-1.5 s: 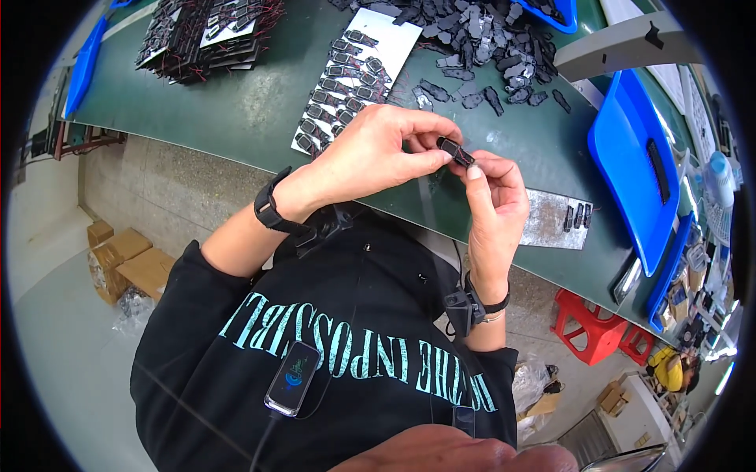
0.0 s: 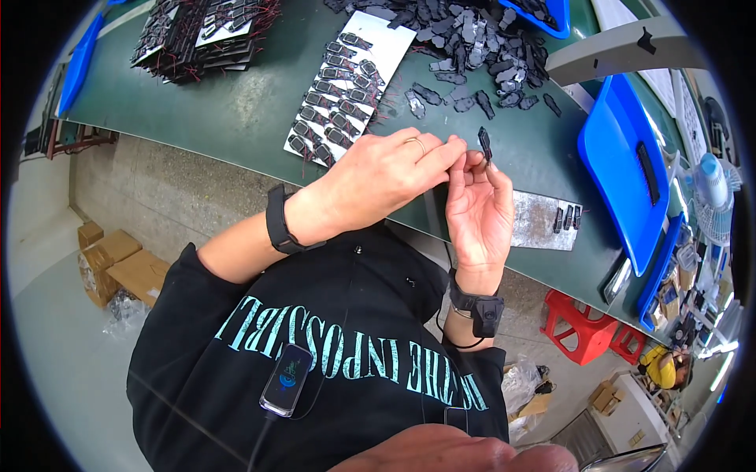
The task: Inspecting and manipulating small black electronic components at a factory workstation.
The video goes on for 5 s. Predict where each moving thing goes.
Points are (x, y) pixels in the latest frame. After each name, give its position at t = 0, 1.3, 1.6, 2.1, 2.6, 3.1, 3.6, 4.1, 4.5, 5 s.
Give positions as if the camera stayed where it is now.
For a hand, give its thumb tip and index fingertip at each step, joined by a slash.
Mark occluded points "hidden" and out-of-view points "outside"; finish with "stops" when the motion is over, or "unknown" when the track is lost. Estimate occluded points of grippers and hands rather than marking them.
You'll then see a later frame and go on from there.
black wired speaker component: (484, 144) (444, 171) (456, 173) (438, 206) (504, 209) (465, 149) (457, 144) (458, 170) (464, 170) (497, 152)
black wired speaker component: hidden (458, 149) (458, 149) (458, 149) (458, 149) (458, 149) (458, 149) (457, 166) (465, 166) (500, 149)
left hand: (436, 179)/(457, 144) (415, 172)/(440, 152) (425, 178)/(444, 156) (418, 213)/(413, 196) (418, 220)/(428, 200) (420, 205)/(423, 195) (412, 208)/(414, 196) (432, 177)/(435, 159) (433, 170)/(440, 151) (348, 48)/(354, 35)
right hand: (495, 167)/(484, 156) (454, 175)/(454, 168) (447, 181)/(467, 163) (434, 215)/(442, 201) (499, 226)/(506, 222) (477, 160)/(480, 156) (473, 157)/(474, 144) (465, 178)/(469, 166) (467, 173)/(472, 159) (499, 168)/(508, 151)

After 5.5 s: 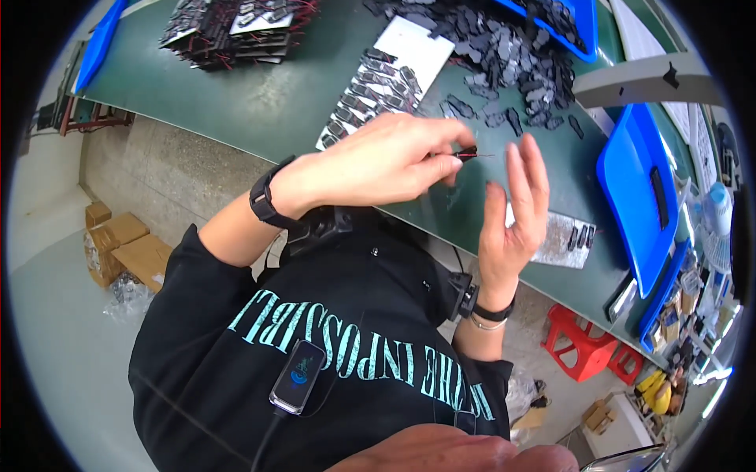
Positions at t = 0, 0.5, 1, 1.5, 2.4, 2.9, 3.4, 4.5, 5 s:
black wired speaker component: (464, 153) (466, 180) (454, 174) (452, 183) (496, 164) (482, 170) (470, 178) (471, 208) (440, 206)
flat black plastic cover: hidden hidden hidden hidden (465, 169) (466, 166) (466, 176) (469, 206) (439, 205)
left hand: (446, 145)/(458, 134) (456, 179)/(459, 177) (458, 181)/(453, 183) (460, 183)/(457, 177) (458, 180)/(470, 159) (444, 167)/(466, 148) (446, 177)/(466, 158) (447, 218)/(449, 203) (437, 213)/(446, 204)
right hand: (490, 173)/(504, 148) (478, 183)/(484, 182) (470, 186)/(475, 183) (472, 197)/(474, 190) (507, 183)/(497, 167) (492, 182)/(487, 179) (479, 184)/(474, 180) (470, 218)/(482, 201) (449, 214)/(456, 196)

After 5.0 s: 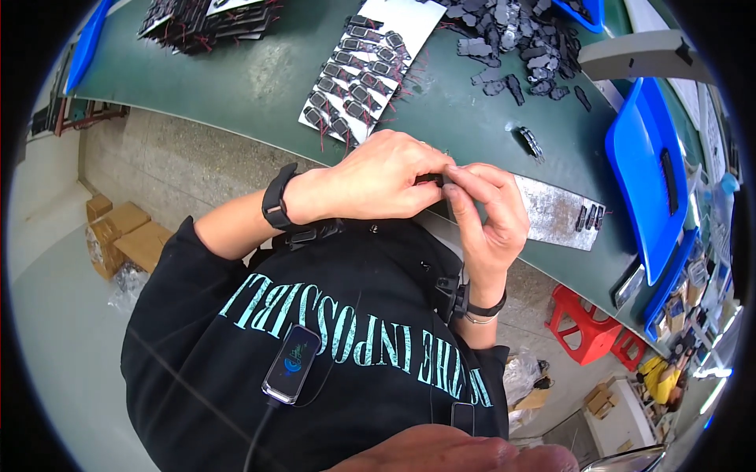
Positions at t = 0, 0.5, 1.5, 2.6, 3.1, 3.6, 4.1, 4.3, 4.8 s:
black wired speaker component: (529, 143) (529, 143) (529, 143) (539, 151) (531, 153) (496, 171) (488, 163) (488, 157) (479, 145)
black wired speaker component: (533, 140) (533, 140) (533, 140) (542, 147) (536, 149) (501, 166) (492, 158) (493, 152) (485, 141)
black wired speaker component: (435, 179) (474, 167) (478, 187) (536, 153) (530, 158) (495, 177) (487, 169) (487, 163) (477, 151)
flat black plastic cover: (435, 178) (474, 166) (475, 185) hidden hidden hidden hidden hidden hidden
left hand: (433, 187)/(443, 178) (454, 176)/(450, 167) (446, 186)/(456, 176) (494, 138)/(498, 131) (498, 151)/(510, 132) (460, 179)/(482, 147) (460, 174)/(480, 142) (460, 167)/(479, 136) (455, 145)/(476, 125)
right hand: (446, 188)/(453, 168) (472, 178)/(476, 161) (474, 186)/(471, 171) (526, 164)/(560, 132) (514, 165)/(560, 129) (477, 179)/(499, 155) (473, 173)/(493, 148) (478, 170)/(497, 143) (481, 166)/(503, 137)

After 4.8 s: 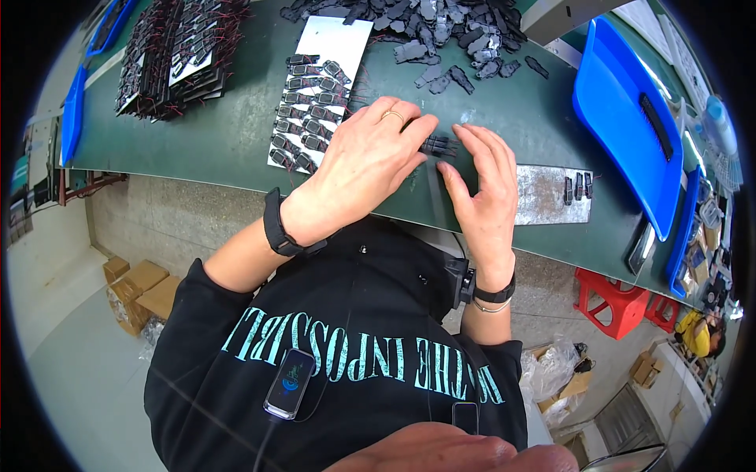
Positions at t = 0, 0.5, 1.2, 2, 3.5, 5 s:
black wired speaker component: (436, 146) (433, 155) (423, 158) (442, 180) (458, 183) (441, 181)
black wired speaker component: (435, 152) hidden hidden (417, 154) stops
left hand: (417, 152)/(430, 127) (411, 157)/(419, 146) (415, 165)/(411, 151) (435, 193)/(446, 181) (440, 194)/(434, 180) (436, 183)/(440, 163)
right hand: (449, 166)/(460, 131) (451, 162)/(456, 150) (456, 157)/(463, 140) (432, 187)/(441, 171) (466, 189)/(455, 169) (443, 189)/(446, 171)

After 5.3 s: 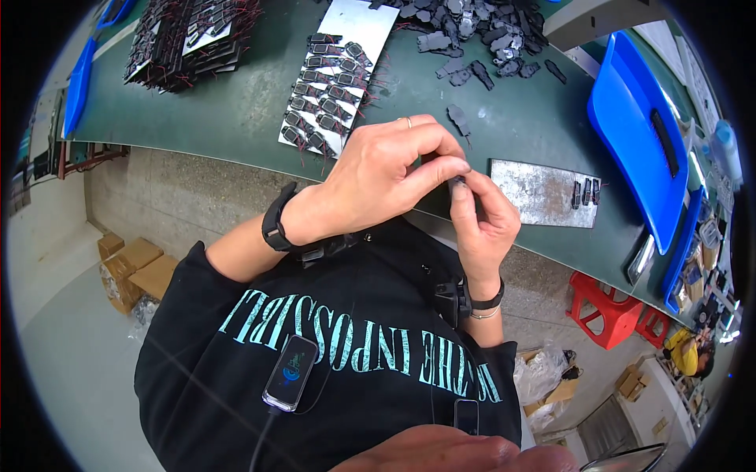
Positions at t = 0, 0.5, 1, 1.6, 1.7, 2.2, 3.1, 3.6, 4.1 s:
black wired speaker component: (457, 179) (444, 131) (436, 150) (446, 155) (445, 156) (442, 145) (518, 124) stops
black wired speaker component: (458, 119) (458, 119) (458, 119) (450, 128) (449, 133) (441, 139) (522, 120) stops
black wired speaker component: (439, 141) (439, 141) (432, 157) (440, 159) (440, 160) (437, 148) (510, 127) stops
black wired speaker component: (325, 39) (325, 39) (325, 39) (325, 39) (325, 39) (325, 39) (346, 28) (399, 76) (447, 133)
left hand: (448, 161)/(453, 146) (424, 140)/(418, 128) (413, 153)/(405, 145) (418, 153)/(425, 137) (419, 152)/(428, 135) (416, 148)/(425, 125) (335, 45)/(336, 39) (437, 131)/(449, 114) (436, 135)/(444, 128)
right hand: (453, 186)/(455, 168) (482, 152)/(484, 134) (460, 156)/(459, 144) (468, 139)/(471, 127) (465, 143)/(467, 131) (449, 155)/(451, 134) (501, 121)/(516, 92) (475, 134)/(475, 115) (462, 144)/(464, 136)

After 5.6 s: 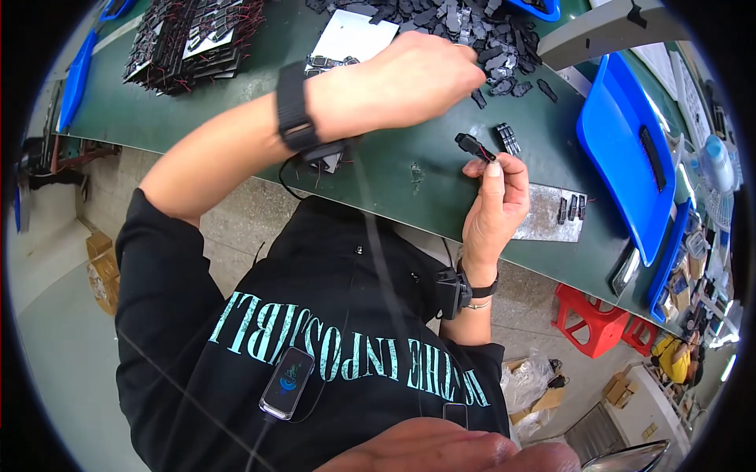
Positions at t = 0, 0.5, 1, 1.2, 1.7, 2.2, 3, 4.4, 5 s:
black wired speaker component: (474, 146) (492, 148) (456, 142) (447, 141) (444, 154) (441, 157) (432, 174) (498, 144) (498, 144)
black wired speaker component: (356, 67) (356, 67) (356, 67) (356, 67) (356, 67) (356, 67) (356, 67) hidden (424, 147)
flat black plastic cover: hidden (470, 112) (433, 137) (436, 137) (444, 153) (441, 156) (433, 172) hidden hidden
left hand: (461, 94)/(452, 85) (445, 113)/(451, 105) (395, 147)/(419, 126) (410, 144)/(431, 115) (422, 158)/(440, 132) (417, 160)/(436, 136) (411, 186)/(403, 166) (355, 81)/(364, 66) (415, 155)/(422, 150)
right hand: (490, 164)/(490, 157) (507, 162)/(501, 149) (474, 156)/(464, 147) (469, 153)/(461, 149) (457, 159)/(453, 155) (449, 161)/(449, 156) (431, 181)/(447, 163) (430, 167)/(431, 161) (439, 161)/(446, 139)

